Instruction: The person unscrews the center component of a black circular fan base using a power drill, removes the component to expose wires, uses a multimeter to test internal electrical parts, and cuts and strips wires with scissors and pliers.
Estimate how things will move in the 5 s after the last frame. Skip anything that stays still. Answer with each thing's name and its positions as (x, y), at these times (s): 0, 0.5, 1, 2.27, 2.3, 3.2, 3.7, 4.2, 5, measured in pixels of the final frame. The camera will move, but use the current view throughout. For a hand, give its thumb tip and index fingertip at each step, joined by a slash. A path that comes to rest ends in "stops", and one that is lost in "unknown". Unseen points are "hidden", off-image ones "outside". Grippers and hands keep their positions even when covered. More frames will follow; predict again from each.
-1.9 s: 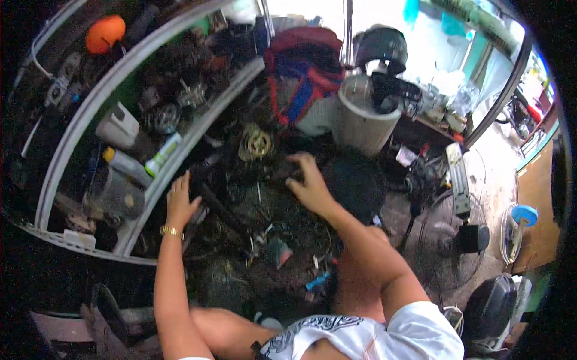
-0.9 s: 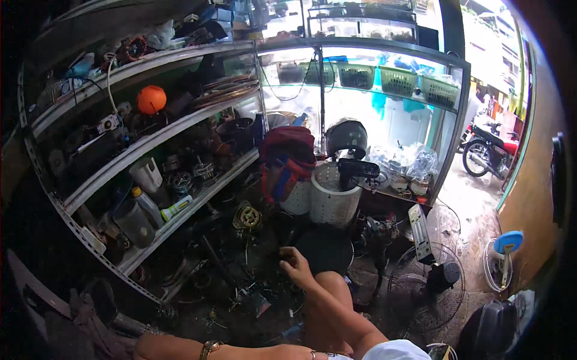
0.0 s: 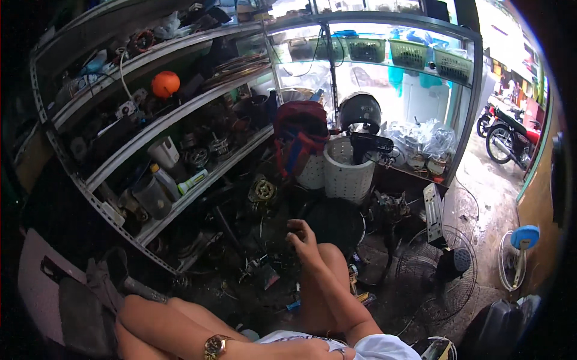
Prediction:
analog multimeter in orange box: hidden hidden hidden hidden hidden (293, 19) (282, 42) (298, 15) (347, 91)
left hand: outside outside (244, 332)/(248, 323) (256, 293)/(264, 290) (256, 290)/(265, 288) (250, 147)/(255, 151) (236, 153)/(239, 157) (238, 158)/(244, 161) (203, 282)/(203, 280)
right hand: (288, 234)/(289, 222) (278, 231)/(277, 220) (280, 238)/(277, 228) (323, 250)/(326, 242) (335, 245)/(338, 239) (305, 17)/(308, 23) (295, 34)/(306, 40) (305, 12)/(318, 13) (380, 79)/(384, 85)

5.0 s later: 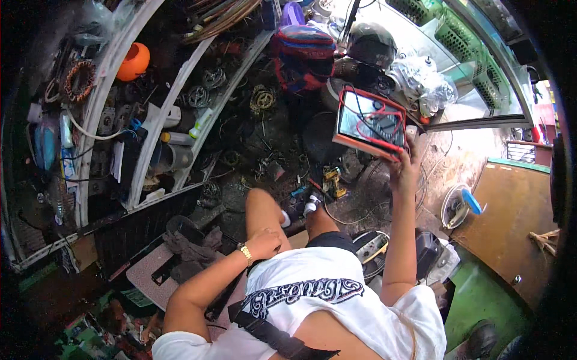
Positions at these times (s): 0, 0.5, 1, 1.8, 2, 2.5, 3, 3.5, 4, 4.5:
analog multimeter in orange box: (371, 121) (298, 136) (269, 150) (287, 188) (286, 182) (286, 188) (283, 200) (274, 195) (275, 203) (275, 203)
red test probe: (379, 112) (304, 128) (280, 161) (297, 171) (303, 171) (297, 169) (306, 165) (296, 174) (290, 157) (270, 172)
white power plug: hidden hidden hidden hidden hidden hidden hidden hidden (281, 157) (255, 172)
left hand: (277, 249)/(275, 247) (259, 248)/(259, 249) (268, 175)/(271, 166) (277, 173)/(278, 169) (277, 177)/(278, 176) (276, 186)/(278, 185) (274, 195)/(274, 193) (271, 189)/(267, 185) (269, 172)/(269, 168) (257, 173)/(256, 163)
right hand: (401, 147)/(405, 133) (326, 154)/(333, 141) (293, 156)/(295, 145) (300, 173)/(302, 169) (305, 170)/(303, 167) (301, 180)/(297, 166) (303, 161)/(303, 161) (299, 174)/(307, 174) (283, 162)/(284, 157) (271, 180)/(272, 173)

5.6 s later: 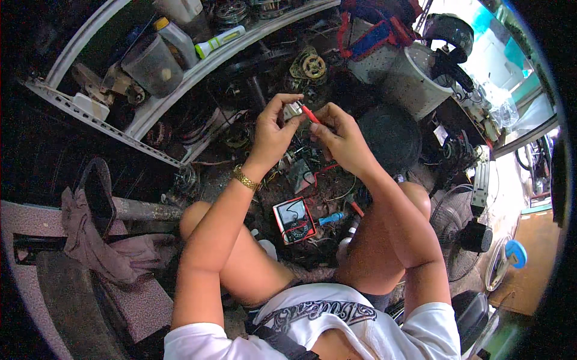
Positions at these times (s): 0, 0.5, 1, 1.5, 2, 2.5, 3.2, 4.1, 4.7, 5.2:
red test probe: (311, 115) (304, 121) (304, 123) (224, 82) (246, 75) (282, 156) (283, 187) (286, 189) stops
black test probe: hidden hidden hidden (390, 110) (425, 115) (416, 121) (391, 118) (380, 121) stops
white power plug: (292, 110) (285, 112) (289, 114) (208, 83) (231, 60) (270, 131) (277, 169) (281, 171) stops
black circular fan base with pole: (250, 67) (250, 67) (250, 67) (250, 67) (250, 67) (250, 67) (325, 138) stops
left hand: (303, 115)/(302, 98) (299, 104)/(297, 109) (306, 106)/(300, 109) (214, 71)/(218, 80) (245, 58)/(235, 59) (286, 132)/(273, 126) (293, 173)/(280, 160) (295, 175)/(284, 164) stops
right hand: (310, 129)/(316, 123) (302, 131)/(309, 125) (305, 125)/(309, 117) (386, 124)/(383, 91) (411, 108)/(411, 93) (411, 121)/(415, 113) (383, 110)/(382, 110) (374, 119)/(374, 121) stops

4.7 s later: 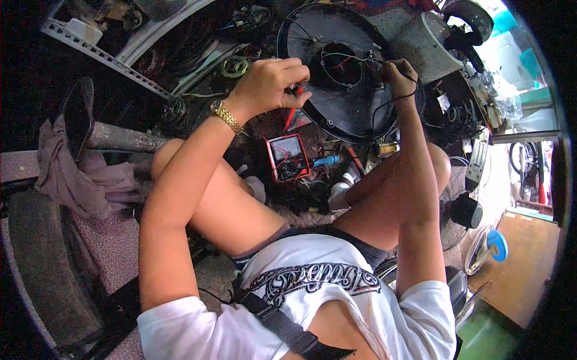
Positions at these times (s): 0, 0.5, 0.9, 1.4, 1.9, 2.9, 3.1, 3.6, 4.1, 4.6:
red test probe: (293, 110) (294, 110) (296, 113) (304, 114) (303, 114) (302, 114) (301, 115) (305, 113) (300, 116) (318, 77)
black test probe: (391, 67) (393, 69) (403, 50) (361, 23) (361, 24) (361, 35) (362, 37) (380, 40) (393, 56) (384, 49)
white power plug: (292, 89) (293, 90) (296, 93) (308, 94) (311, 96) (309, 94) (310, 94) (306, 94) (302, 93) (301, 40)
black circular fan base with pole: (341, 72) (338, 72) (341, 75) (360, 73) (362, 72) (362, 70) (361, 70) (366, 69) (348, 71) (347, 72)
left hand: (309, 95)/(298, 81) (309, 96)/(296, 83) (312, 99)/(302, 83) (316, 101)/(310, 83) (321, 101)/(314, 82) (322, 96)/(315, 81) (321, 97)/(315, 82) (323, 96)/(318, 79) (318, 101)/(307, 86) (313, 41)/(304, 43)
right hand: (386, 62)/(387, 63) (385, 63)/(387, 66) (397, 52)/(398, 47) (355, 34)/(355, 28) (363, 40)/(362, 32) (365, 38)/(362, 35) (366, 40)/(365, 35) (372, 38)/(370, 31) (395, 49)/(388, 47) (369, 46)/(371, 43)

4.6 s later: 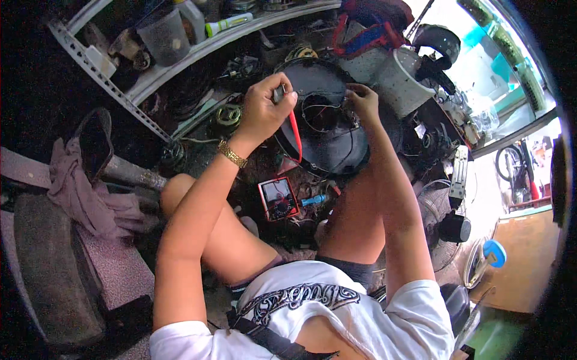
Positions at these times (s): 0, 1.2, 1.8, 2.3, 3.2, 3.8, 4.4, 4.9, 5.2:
red test probe: (294, 124) (310, 116) (308, 113) (308, 106) (314, 105) (313, 107) (312, 108) (311, 106) (310, 103)
black test probe: (352, 91) (331, 92) (347, 98) (339, 108) (336, 102) (337, 103) (334, 104) (347, 101) (355, 98)
white power plug: (279, 94) (308, 88) (305, 88) (304, 85) (309, 82) (309, 84) (307, 84) stops
black circular fan base with pole: (323, 116) (298, 124) stops
left hand: (288, 95)/(281, 96) (320, 93)/(315, 87) (316, 90)/(313, 90) (315, 88)/(313, 91) (322, 87)/(319, 88) (321, 89)/(317, 90) (321, 89)/(318, 91) (319, 86)/(317, 84) (316, 82)/(317, 79)
right hand: (339, 90)/(341, 87) (325, 95)/(327, 72) (347, 103)/(346, 92) (339, 109)/(339, 104) (337, 105)/(336, 98) (336, 105)/(336, 99) (334, 104)/(334, 98) (346, 104)/(345, 101) (354, 102)/(354, 99)

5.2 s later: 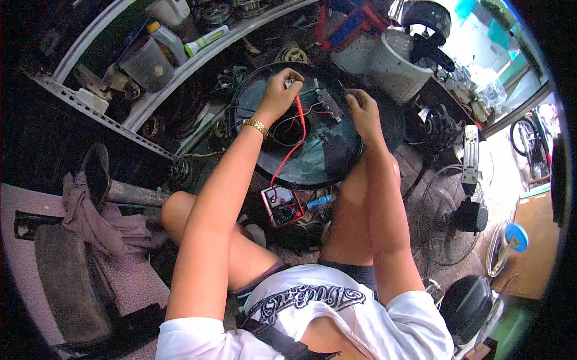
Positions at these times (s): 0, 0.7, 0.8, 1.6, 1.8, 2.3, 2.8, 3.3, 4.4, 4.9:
red test probe: (298, 105) (315, 167) (319, 171) (329, 129) (326, 123) (296, 136) hidden hidden hidden hidden
black test probe: (347, 93) (306, 134) (318, 145) (321, 146) (318, 139) (287, 163) hidden hidden hidden hidden
black circular fan base with pole: (296, 126) (296, 126) (296, 126) (296, 126) (296, 126) (294, 110) (279, 120) (269, 126) (266, 135) (274, 135)
left hand: (301, 82)/(302, 79) (297, 91)/(296, 77) (293, 94)/(293, 74) (212, 60)/(206, 54) (207, 107)/(196, 101) (284, 104)/(291, 86) (266, 113)/(277, 95) (278, 128)/(289, 108) (279, 129)/(281, 119) (285, 130)/(280, 127)
right hand: (347, 96)/(347, 93) (302, 146)/(313, 130) (301, 156)/(310, 144) (307, 152)/(320, 140) (307, 140)/(317, 133) (282, 181)/(281, 175) (286, 215)/(287, 207) (305, 168)/(296, 165) (352, 171)/(354, 168) (350, 173)/(350, 174)

